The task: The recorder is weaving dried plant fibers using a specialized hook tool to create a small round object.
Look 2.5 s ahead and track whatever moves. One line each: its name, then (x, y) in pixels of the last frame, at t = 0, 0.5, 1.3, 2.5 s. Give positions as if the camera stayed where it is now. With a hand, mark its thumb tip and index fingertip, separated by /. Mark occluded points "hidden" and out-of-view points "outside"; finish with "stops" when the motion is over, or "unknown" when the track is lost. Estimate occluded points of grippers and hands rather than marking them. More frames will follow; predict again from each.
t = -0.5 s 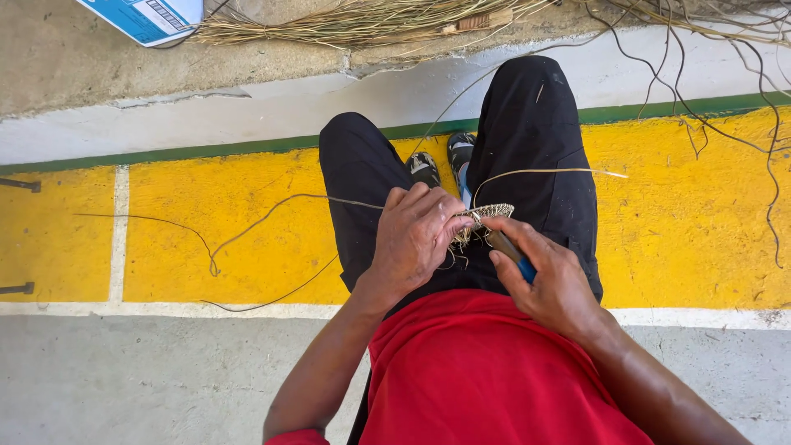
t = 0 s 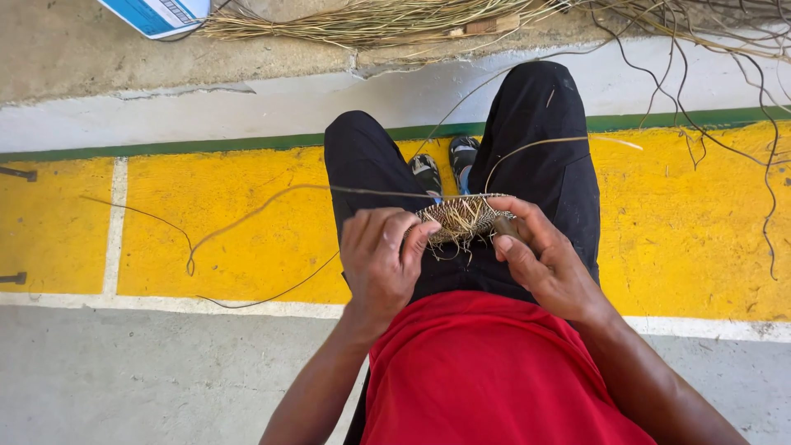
small round woven fiber piece: (465, 216) (476, 224) (480, 228) (484, 228)
hook tool with brown and blue handle: (508, 231) (515, 252) (514, 260) (511, 260)
left hand: (442, 223)/(418, 215) (477, 220)/(464, 213) (479, 225)/(467, 218) (479, 230)/(471, 222)
right hand: (503, 243)/(493, 204) (505, 261)/(498, 218) (501, 267)/(495, 226) (499, 272)/(491, 231)

